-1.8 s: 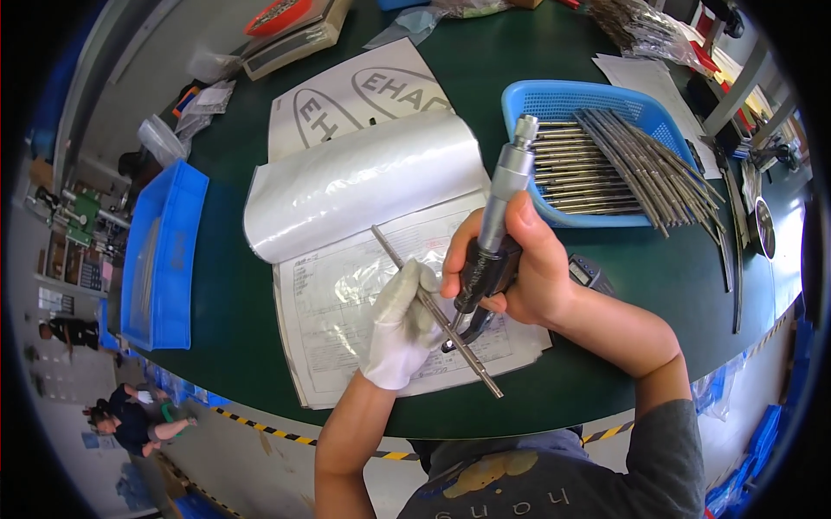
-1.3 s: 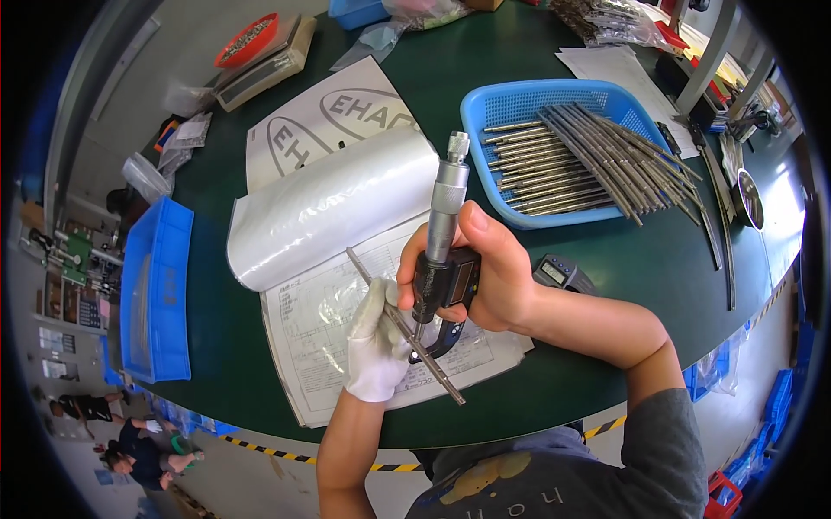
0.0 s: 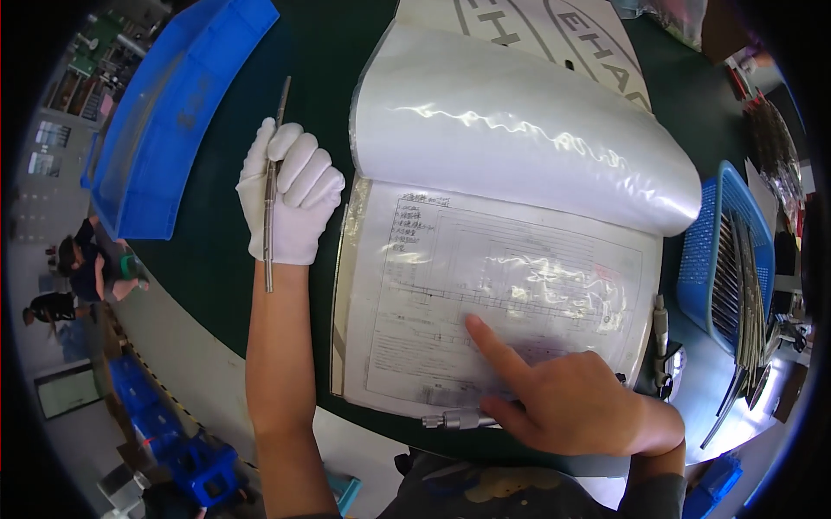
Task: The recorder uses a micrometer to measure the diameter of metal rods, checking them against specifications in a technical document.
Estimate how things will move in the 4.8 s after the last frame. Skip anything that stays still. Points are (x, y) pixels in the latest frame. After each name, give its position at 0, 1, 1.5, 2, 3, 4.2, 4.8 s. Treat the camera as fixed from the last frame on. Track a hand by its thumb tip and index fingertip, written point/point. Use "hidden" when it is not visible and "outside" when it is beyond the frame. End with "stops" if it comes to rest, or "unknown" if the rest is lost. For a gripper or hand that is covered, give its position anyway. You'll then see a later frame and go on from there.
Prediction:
digital micrometer with dark frame: (500, 418) (499, 422) (488, 421) (491, 427) (468, 434) (583, 402) (585, 400)
single metal rod: (271, 184) (319, 173) (293, 171) (292, 169) (286, 170) (277, 161) (275, 161)
left hand: (272, 119)/(272, 161) (304, 100)/(310, 149) (286, 90)/(286, 149) (292, 92)/(288, 147) (288, 93)/(280, 148) (284, 88)/(268, 147) (282, 89)/(267, 147)
right hand: (499, 407)/(492, 323) (502, 410)/(506, 316) (488, 412)/(488, 316) (487, 420)/(487, 325) (478, 425)/(471, 349) (487, 402)/(462, 346) (489, 401)/(462, 343)

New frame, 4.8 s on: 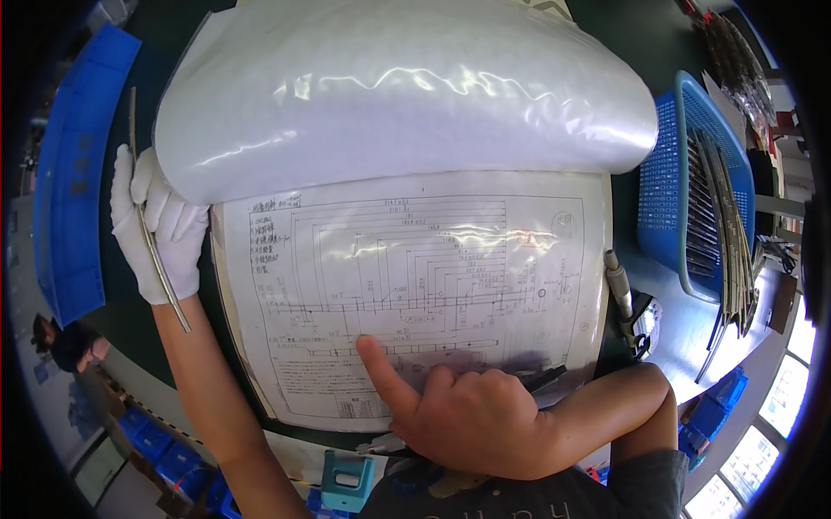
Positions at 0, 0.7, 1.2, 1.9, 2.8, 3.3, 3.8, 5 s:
digital micrometer with dark frame: (535, 385) (535, 385) (541, 380) (741, 251) (721, 424) (719, 426) (726, 424) (728, 435)
single metal rod: (140, 218) (144, 216) (157, 205) (162, 225) (523, 239) (523, 235) (528, 243) (524, 286)
left hand: (123, 145)/(129, 208) (124, 148)/(131, 211) (133, 137)/(141, 195) (100, 127)/(115, 195) (455, 2)/(541, 162) (465, 26)/(544, 163) (476, 44)/(541, 188) (463, 54)/(543, 232)
right hand: (427, 398)/(377, 347) (429, 398)/(379, 350) (412, 412)/(379, 335) (785, 219)/(758, 154) unknown

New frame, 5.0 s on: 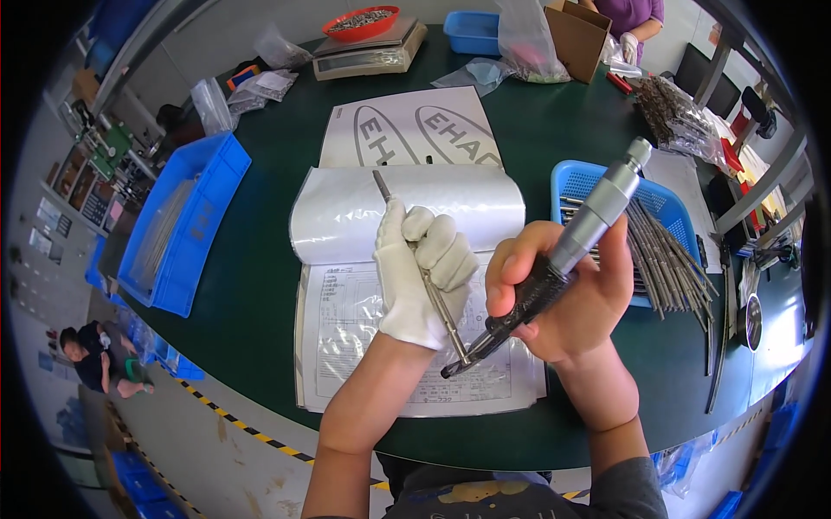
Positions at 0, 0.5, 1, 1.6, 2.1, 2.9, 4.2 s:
digital micrometer with dark frame: (536, 289) (536, 287) (536, 285) (538, 286) (535, 281) (522, 272) (534, 274)
single metal rod: (423, 271) (421, 271) (419, 272) (416, 272) (413, 269) (402, 263) (422, 265)
right hand: (644, 215)/(515, 274) (636, 207)/(511, 266) (630, 209)/(517, 265) (632, 214)/(517, 267) (635, 205)/(513, 259) (600, 196)/(494, 243) (618, 210)/(525, 241)

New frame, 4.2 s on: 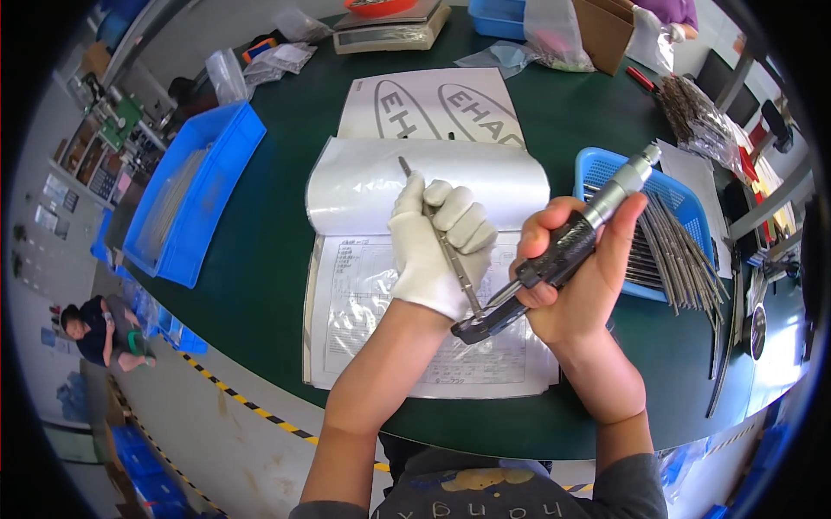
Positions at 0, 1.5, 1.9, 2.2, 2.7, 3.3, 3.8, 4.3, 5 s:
digital micrometer with dark frame: (561, 254) (391, 372) (390, 373) (496, 347) (720, 355) (687, 331) (688, 317) (693, 319) (702, 321)
single metal rod: (443, 240) (282, 249) (283, 251) (261, 241) (279, 254) (591, 250) hidden hidden hidden
left hand: (418, 171)/(431, 203) (270, 207)/(272, 233) (270, 207)/(273, 234) (256, 214)/(267, 222) (278, 224)/(291, 205) (622, 230)/(616, 226) (638, 245)/(634, 225) (637, 244)/(688, 234) (648, 271)/(669, 266)
right hand: (645, 198)/(555, 219) (393, 353)/(382, 307) (386, 357)/(384, 311) (511, 342)/(506, 297) (738, 327)/(730, 334) (696, 305)/(695, 308) (679, 312)/(694, 308) (675, 311)/(719, 275) (644, 320)/(686, 271)

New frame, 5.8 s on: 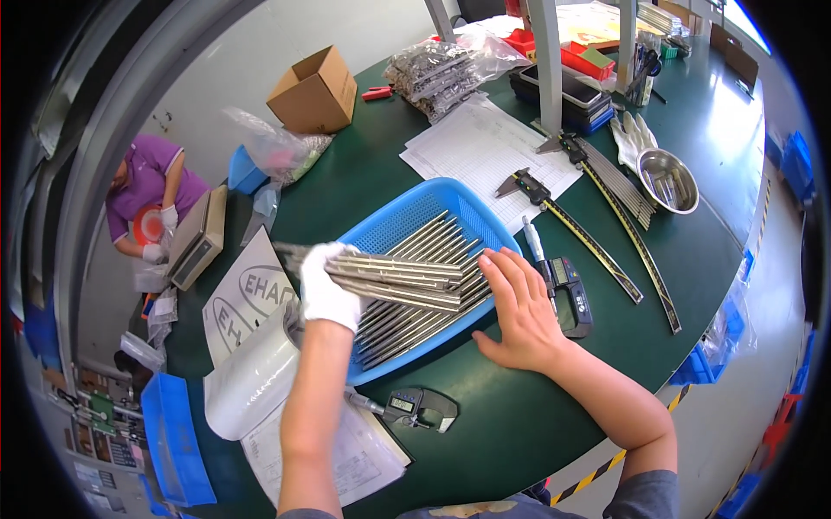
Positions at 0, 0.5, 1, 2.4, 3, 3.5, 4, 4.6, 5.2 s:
digital micrometer with gray frame: (408, 407) (408, 407) (408, 407) (408, 407) (403, 395) (468, 291) (414, 353) (442, 324) (442, 324)
bundle of metal rods: (377, 275) (401, 297) (352, 222) stops
light blue perforated basket: (415, 279) (415, 279) (409, 276) (360, 229) (348, 218) stops
left hand: (339, 243)/(336, 246) (367, 282)/(375, 276) (357, 329)/(371, 321) (320, 305)/(308, 288) (321, 392)/(317, 384) (330, 384)/(323, 379) (346, 380)/(338, 380) (450, 430)/(450, 389) (505, 339)/(506, 317)
right hand: (486, 330)/(482, 262) (488, 325)/(480, 266) (499, 313)/(486, 265) (407, 256)/(427, 223) (416, 403)/(400, 365) (466, 303)/(463, 260) (410, 384)/(394, 324) (431, 368)/(460, 366) (558, 197)/(562, 183)

